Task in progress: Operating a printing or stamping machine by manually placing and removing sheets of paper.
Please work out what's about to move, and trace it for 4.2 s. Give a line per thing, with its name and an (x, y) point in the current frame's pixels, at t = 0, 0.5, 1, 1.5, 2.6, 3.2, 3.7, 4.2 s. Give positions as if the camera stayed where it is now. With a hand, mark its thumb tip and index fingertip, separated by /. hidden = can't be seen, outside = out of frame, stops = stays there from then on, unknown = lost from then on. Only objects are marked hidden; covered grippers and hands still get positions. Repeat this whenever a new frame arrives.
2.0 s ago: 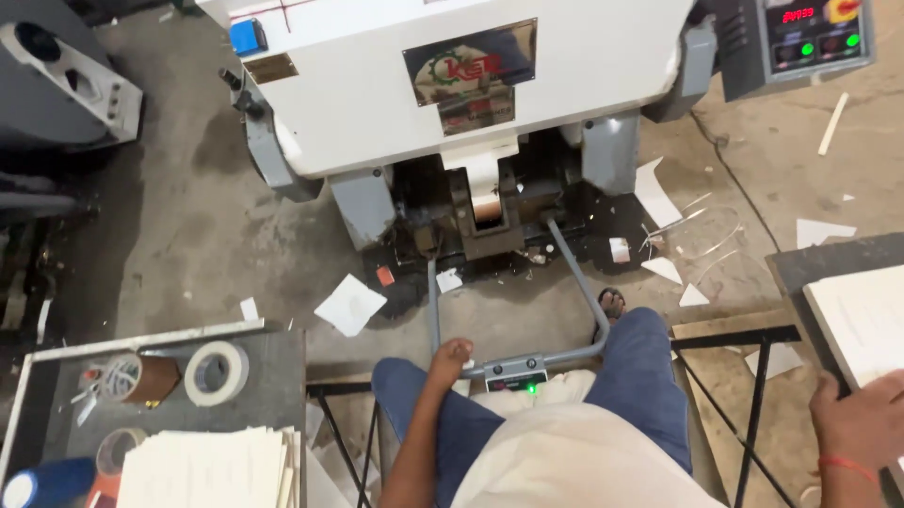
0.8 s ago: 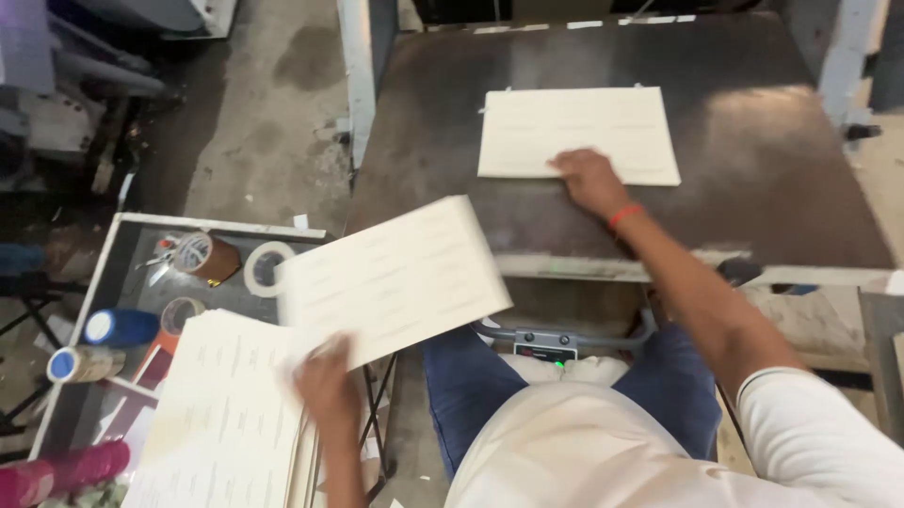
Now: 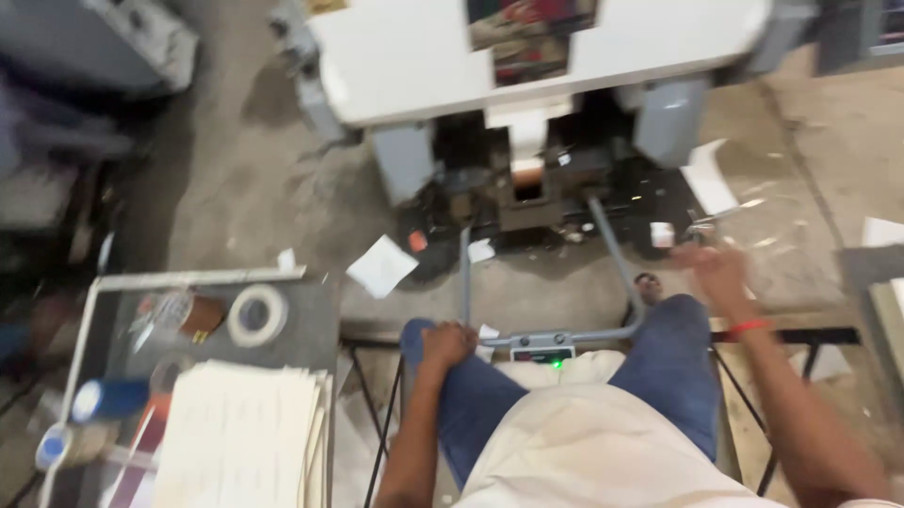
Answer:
cream printed paper sheet: hidden hidden (551, 99) (521, 274) (272, 428) stops
cream printed paper sheet: (893, 322) outside outside (533, 178) hidden hidden (579, 116) (472, 295)
cream printed paper sheet: hidden hidden outside outside outside outside outside (560, 156)
left hand: (472, 336)/(461, 336) (513, 324)/(511, 323) (579, 249)/(589, 240) (505, 335)/(504, 297) (479, 339)/(476, 336) (525, 348)/(524, 339) (582, 241)/(584, 237) (425, 363)/(438, 337)
right hand: (696, 250)/(679, 253) (870, 432)/outside outside (555, 220)/(531, 207) (732, 293)/(727, 284) (884, 411)/outside (848, 282)/(857, 258) (575, 197)/(549, 190)

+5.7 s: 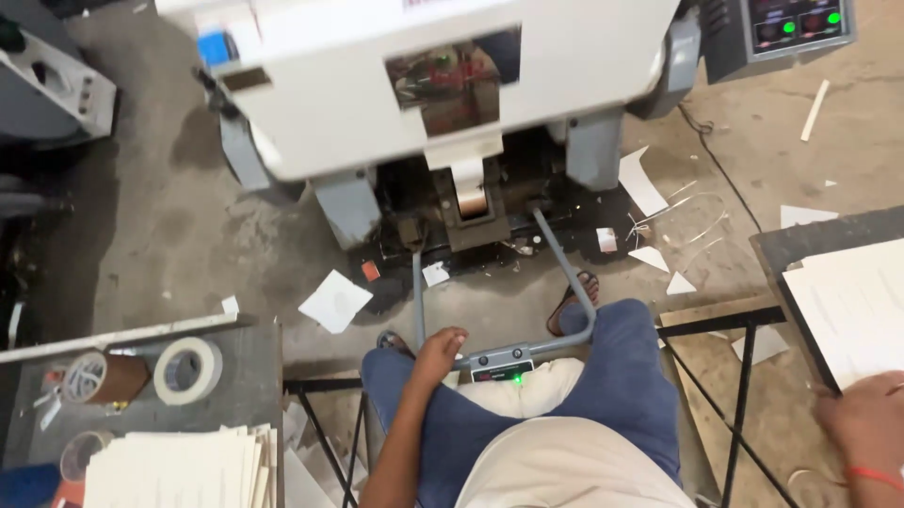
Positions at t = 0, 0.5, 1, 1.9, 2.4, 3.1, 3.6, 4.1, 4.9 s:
cream printed paper sheet: hidden (473, 147) (346, 325) (143, 492) (143, 492) (143, 492) (143, 492) hidden hidden
cream printed paper sheet: hidden (652, 180) (418, 173) hidden hidden (383, 199) (295, 351) outside hidden
cream printed paper sheet: hidden (851, 335) (851, 335) (851, 335) (677, 258) (500, 178) (444, 169) hidden hidden
cream printed paper sheet: hidden hidden hidden hidden hidden (828, 330) hidden hidden (814, 196)
left hand: (462, 338)/(465, 336) (486, 238)/(473, 233) (327, 407)/(336, 375) (412, 356)/(401, 348) (436, 337)/(428, 340) (472, 233)/(451, 216) (284, 442)/(285, 412) outside (409, 359)/(413, 355)

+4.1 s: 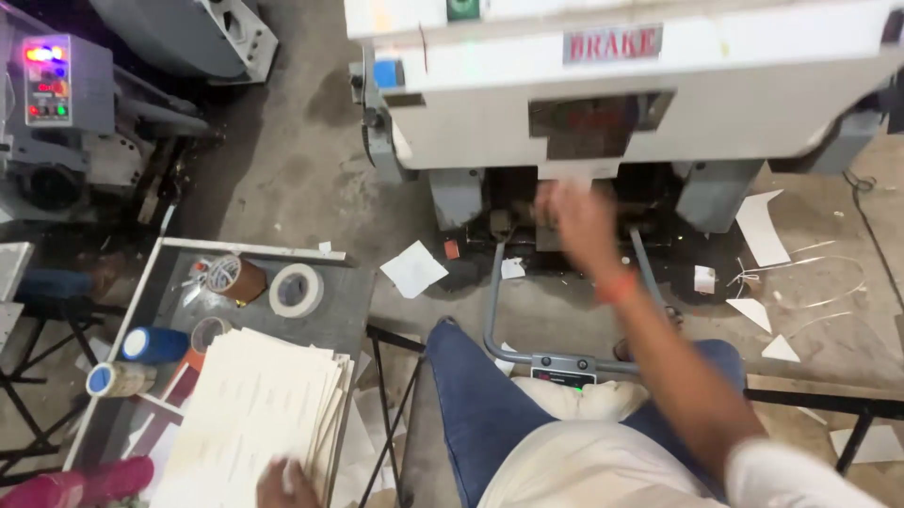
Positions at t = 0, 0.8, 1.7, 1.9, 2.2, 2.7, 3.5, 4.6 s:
cream printed paper sheet: (247, 423) hidden (364, 267) (364, 267) (364, 267) hidden hidden hidden
cream printed paper sheet: hidden hidden (561, 258) (513, 258) (262, 352) (301, 313) stops
cream printed paper sheet: hidden outside (605, 182) (597, 157) (604, 91) hidden hidden (387, 284)
cream printed paper sheet: hidden hidden outside outside outside outside outside (597, 129)
left hand: (313, 472)/(306, 458) (476, 342)/(479, 341) (555, 289)/(547, 242) (451, 321)/(465, 300) (262, 436)/(258, 414) (392, 302)/(394, 295) (524, 300)/(525, 298) (338, 360)/(344, 343)
right hand: (554, 202)/(544, 203) (840, 351)/outside (605, 237)/(586, 213) (592, 211)/(578, 197) (596, 133)/(606, 112) (583, 341)/(586, 337) outside (592, 191)/(585, 173)

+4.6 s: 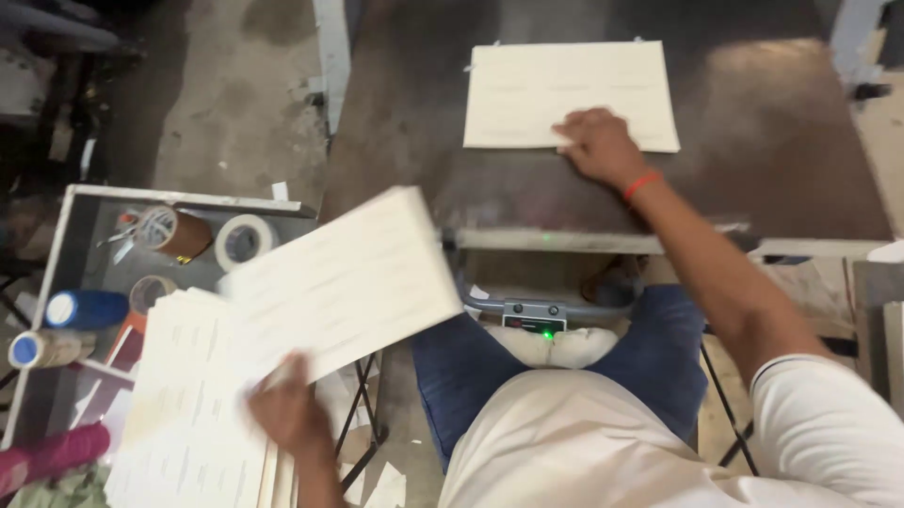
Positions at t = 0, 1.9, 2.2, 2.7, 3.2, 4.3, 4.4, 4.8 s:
cream printed paper sheet: (343, 289) (214, 381) (214, 381) hidden hidden hidden hidden hidden
cream printed paper sheet: (569, 95) (570, 18) (540, 231) (184, 411) (184, 387) stops
cream printed paper sheet: hidden hidden (562, 136) (549, 10) hidden hidden (564, 7) (540, 206)
cream printed paper sheet: hidden outside outside hidden hidden hidden hidden (561, 124)
left hand: (304, 376)/(306, 359) (557, 242)/(561, 234) (537, 279)/(524, 222) (265, 460)/(245, 446) (400, 284)/(401, 279) (492, 274)/(491, 270) (535, 262)/(544, 245) (534, 241)/(522, 198)

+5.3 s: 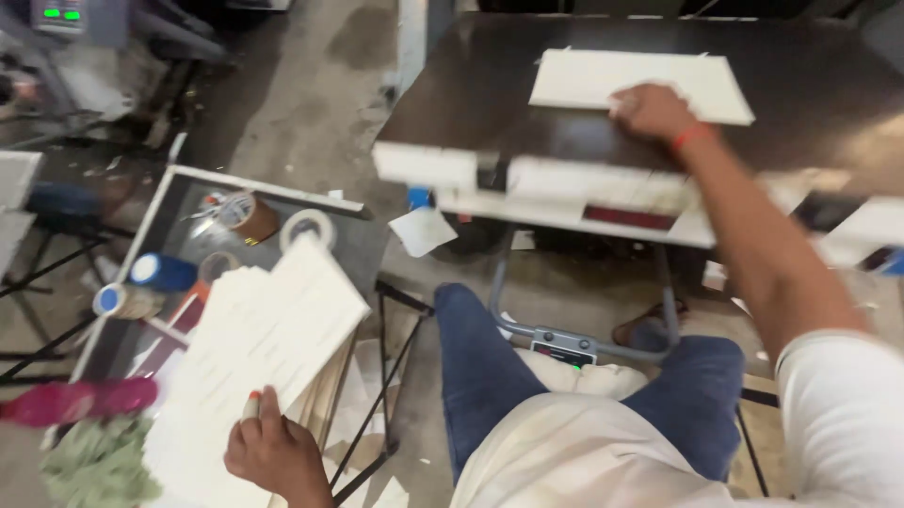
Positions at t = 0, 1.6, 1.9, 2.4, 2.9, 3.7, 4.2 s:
cream printed paper sheet: (638, 85) (680, 73) (607, 135) (388, 292) (250, 391) (267, 361) (267, 361)
cream printed paper sheet: hidden outside (666, 199) (647, 147) hidden hidden (647, 105)
left hand: (284, 417)/(275, 391) (620, 287)/(633, 277) (607, 257)/(600, 220) (330, 358)/(336, 338) (303, 400)/(293, 395) (553, 344)/(553, 340) (570, 351)/(576, 348)
right hand: (618, 119)/(617, 102) outside (655, 260)/(637, 228) (631, 185)/(619, 177) (589, 285)/(590, 283) outside outside

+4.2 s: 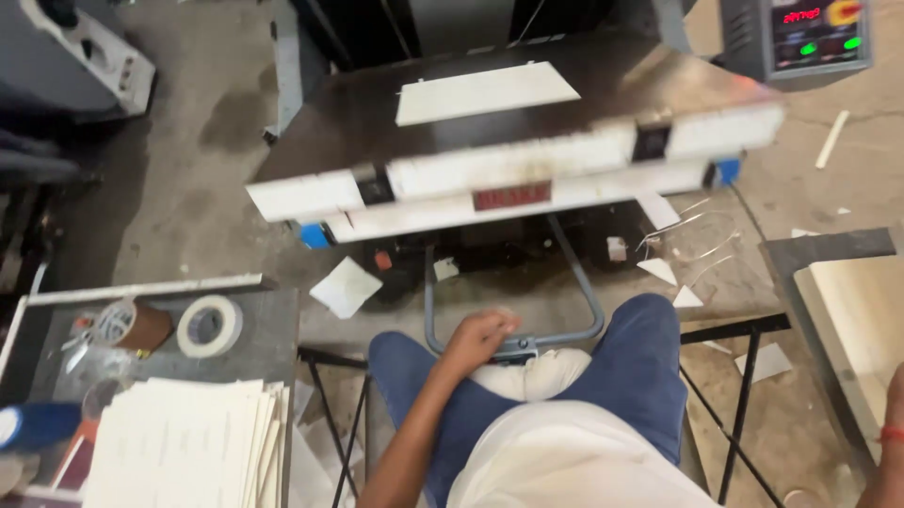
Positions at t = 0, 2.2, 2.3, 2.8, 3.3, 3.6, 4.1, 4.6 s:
cream printed paper sheet: (484, 93) (187, 454) (159, 441) stops
cream printed paper sheet: hidden (488, 99) (470, 95) (450, 70) (442, 88) (443, 80) hidden hidden
cream printed paper sheet: hidden (782, 257) (782, 257) (782, 257) (782, 257) (782, 257) (782, 257) outside
left hand: (509, 325)/(514, 321) (260, 486)/(249, 490) (297, 429)/(290, 418) (523, 347)/(519, 319) (507, 346)/(506, 322) (501, 345)/(498, 328) (490, 293)/(488, 289) (496, 307)/(494, 307)
right hand: (894, 365)/(885, 376) (508, 139)/(486, 134) (492, 128)/(469, 123) (478, 112)/(464, 106) (471, 121)/(462, 112) (429, 81)/(446, 62) (586, 287)/(592, 287) (840, 322)/(851, 332)

